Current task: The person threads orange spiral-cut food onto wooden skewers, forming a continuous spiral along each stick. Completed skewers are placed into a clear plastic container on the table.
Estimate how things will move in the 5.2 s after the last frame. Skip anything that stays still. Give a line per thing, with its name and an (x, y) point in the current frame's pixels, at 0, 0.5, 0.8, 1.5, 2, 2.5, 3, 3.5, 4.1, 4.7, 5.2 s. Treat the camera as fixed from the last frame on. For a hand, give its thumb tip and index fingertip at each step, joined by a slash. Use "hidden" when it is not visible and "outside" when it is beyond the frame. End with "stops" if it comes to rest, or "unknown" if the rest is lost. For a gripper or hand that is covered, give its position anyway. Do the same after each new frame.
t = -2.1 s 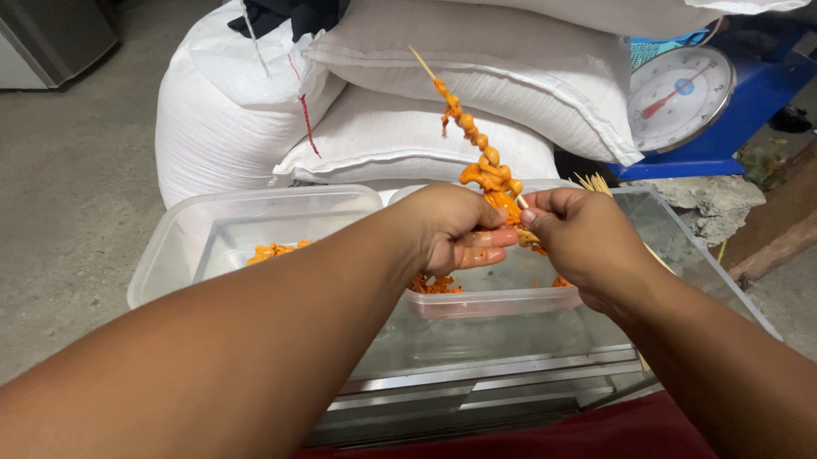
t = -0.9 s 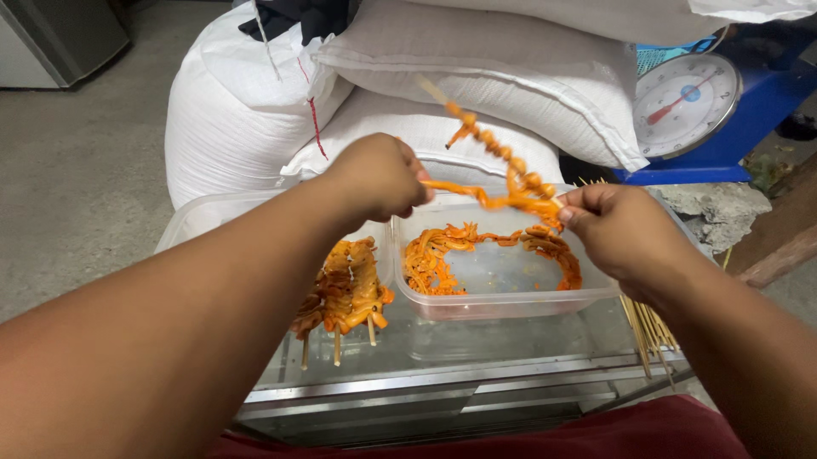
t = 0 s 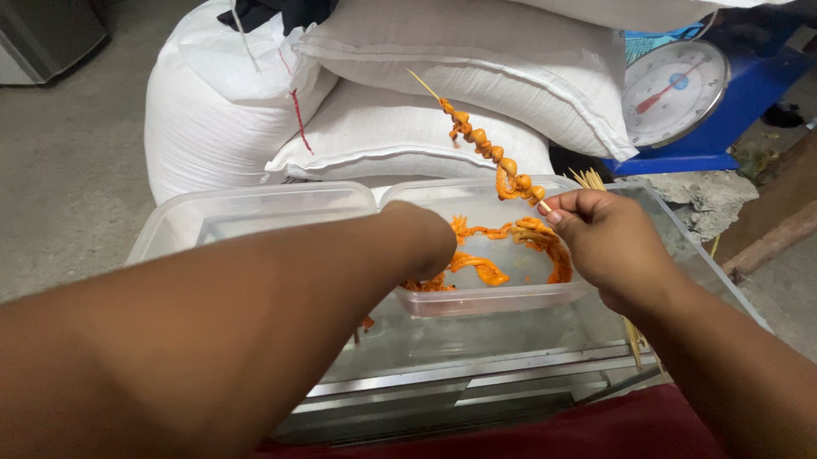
wooden skewer threaded with orange food: (485, 148) (486, 149) (490, 148) (474, 162) (483, 173) (481, 174) (479, 164) (479, 152) stops
short orange food strip: hidden hidden (449, 228) (399, 149) (368, 127) (366, 135) (367, 126) (374, 116) (361, 105) (357, 106) (365, 103)
left hand: (412, 266)/(419, 265) (417, 274)/(418, 271) (448, 222)/(461, 212) (396, 141)/(400, 146) (355, 122)/(361, 118) (359, 140)/(360, 129) (356, 127)/(358, 120) (362, 111)/(349, 95) (341, 87)/(349, 88) (339, 106)/(346, 85) (351, 100)/(360, 83)
right hand: (547, 212)/(540, 213) (545, 211)/(540, 213) (553, 213)/(545, 213) (560, 213)/(552, 213) (572, 215)/(567, 214) (575, 212)/(571, 213) (579, 200)/(575, 195) (581, 192)/(570, 192) (583, 198)/(571, 199) (585, 202)/(574, 201) (587, 199)/(582, 194)

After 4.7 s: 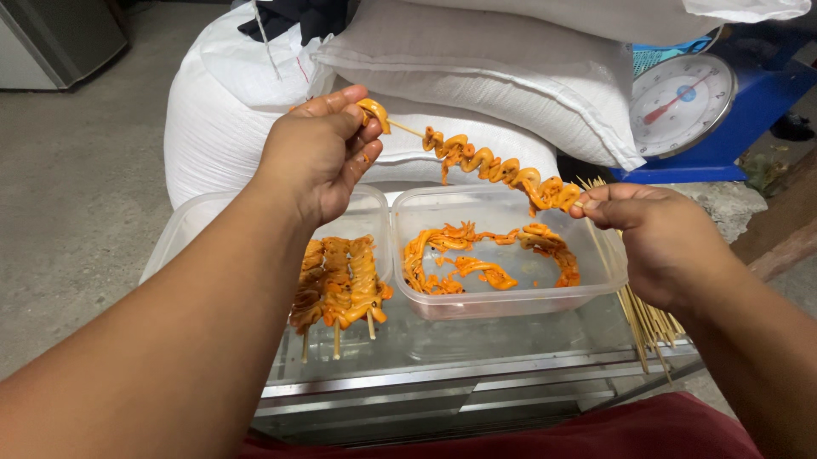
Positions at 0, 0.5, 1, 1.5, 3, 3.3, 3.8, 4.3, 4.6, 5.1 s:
wooden skewer threaded with orange food: (486, 163) (486, 158) (478, 144) (472, 151) (477, 162) (504, 142) (504, 145) (508, 140) (510, 139) (514, 135)
short orange food strip: (373, 113) (381, 110) (391, 76) (425, 99) (435, 109) (471, 98) (469, 100) (475, 97) (476, 94) (480, 90)
left hand: (356, 113)/(363, 92) (367, 107)/(376, 91) (386, 79)/(398, 70) (420, 89)/(431, 101) (467, 123)/(452, 119) (451, 225)/(470, 213) (418, 280)/(428, 277) (431, 293)/(434, 269) (428, 285)/(443, 285) (454, 247)/(478, 243)
right hand: (594, 210)/(583, 209) (596, 207)/(591, 202) (583, 200)/(575, 209) (562, 220)/(555, 223) (550, 238)/(542, 239) (569, 226)/(563, 227) (571, 226)/(566, 227) (573, 220)/(568, 223) (573, 216)/(568, 218) (578, 215)/(573, 217)

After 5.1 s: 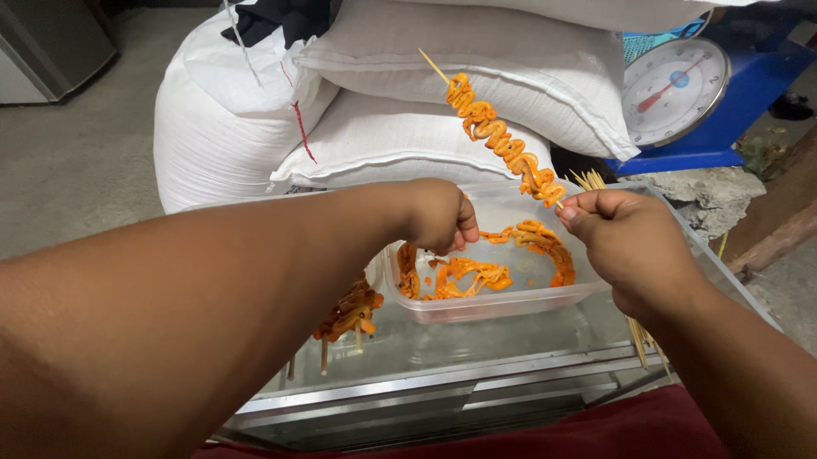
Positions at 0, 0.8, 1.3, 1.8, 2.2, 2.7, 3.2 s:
short orange food strip: (460, 91) (463, 91) (462, 95) (472, 98) stops
clump of orange food strips: (545, 240) (545, 240) (545, 240) (545, 240) (546, 239) (553, 266) (533, 283)
left hand: (443, 249)/(468, 243) (434, 258)/(439, 259) (438, 262)/(477, 254) (479, 263)/(522, 253) (488, 276)/(513, 265) (508, 271)/(566, 238) (482, 279)/(482, 282)
right hand: (564, 211)/(560, 213) (567, 209)/(563, 211) (566, 211)/(563, 212) (578, 212)/(575, 216) stops

